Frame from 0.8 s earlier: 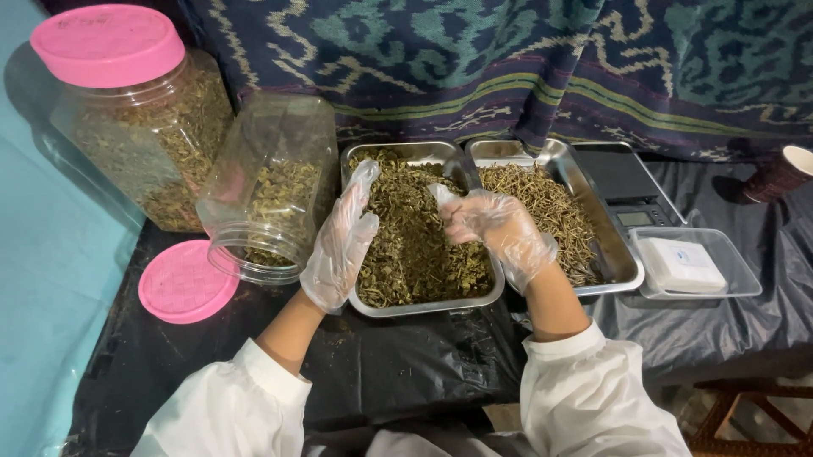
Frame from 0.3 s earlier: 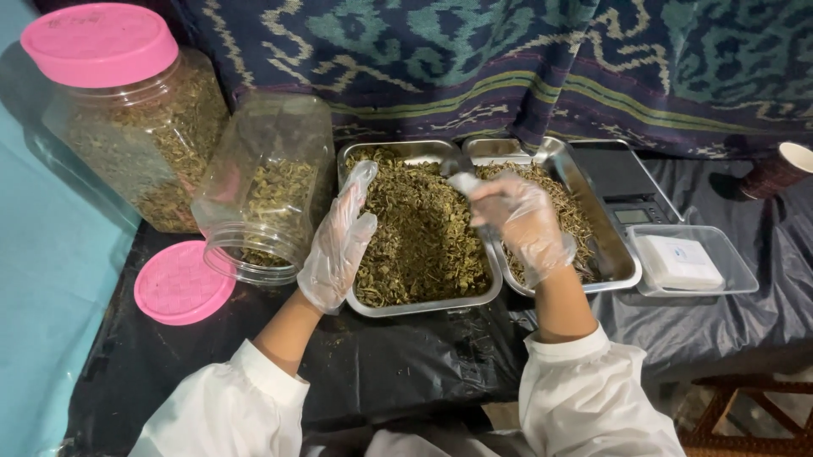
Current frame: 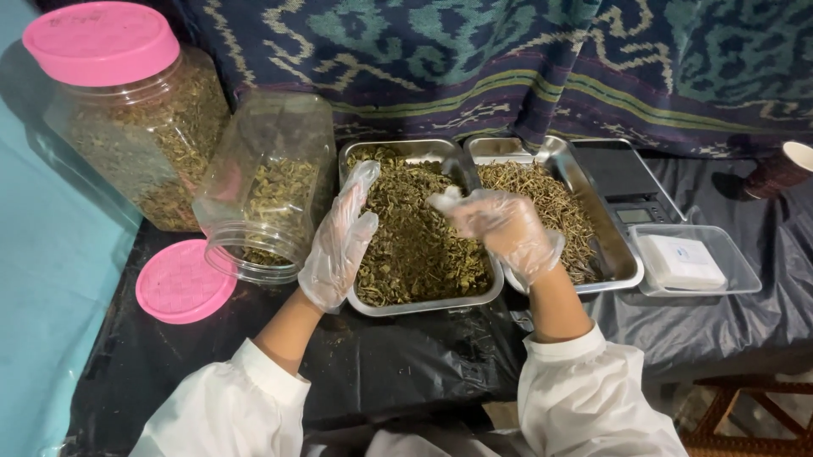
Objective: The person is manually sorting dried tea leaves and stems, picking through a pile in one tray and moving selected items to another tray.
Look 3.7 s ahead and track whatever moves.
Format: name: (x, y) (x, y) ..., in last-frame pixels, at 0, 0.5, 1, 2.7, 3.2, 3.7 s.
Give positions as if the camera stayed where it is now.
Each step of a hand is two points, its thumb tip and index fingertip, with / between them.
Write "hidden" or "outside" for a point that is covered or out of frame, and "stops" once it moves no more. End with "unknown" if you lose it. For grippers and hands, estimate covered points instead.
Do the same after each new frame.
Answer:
left hand: (391, 215)/(368, 170) (383, 215)/(367, 167) (372, 216)/(365, 166) (375, 216)/(367, 166) (379, 218)/(371, 168) (400, 218)/(372, 171)
right hand: (459, 228)/(451, 215) (515, 248)/(480, 221) (423, 266)/(432, 265) (461, 242)/(455, 244) (474, 234)/(475, 237) (459, 250)/(448, 247)

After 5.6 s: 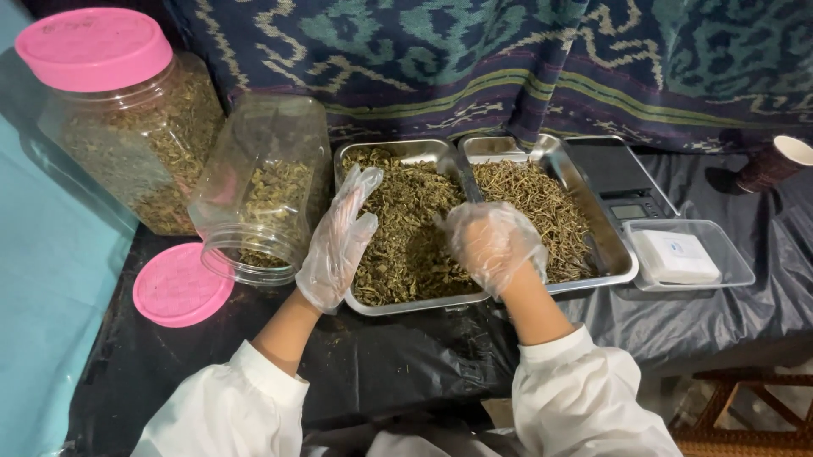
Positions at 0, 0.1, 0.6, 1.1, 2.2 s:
left hand: (396, 219)/(370, 173) (398, 221)/(371, 174) (400, 221)/(372, 173) (396, 221)/(373, 175) (377, 218)/(372, 173)
right hand: (468, 241)/(478, 251) (461, 238)/(468, 247) (428, 274)/(417, 250) (424, 270)/(410, 261) (433, 233)/(423, 224)

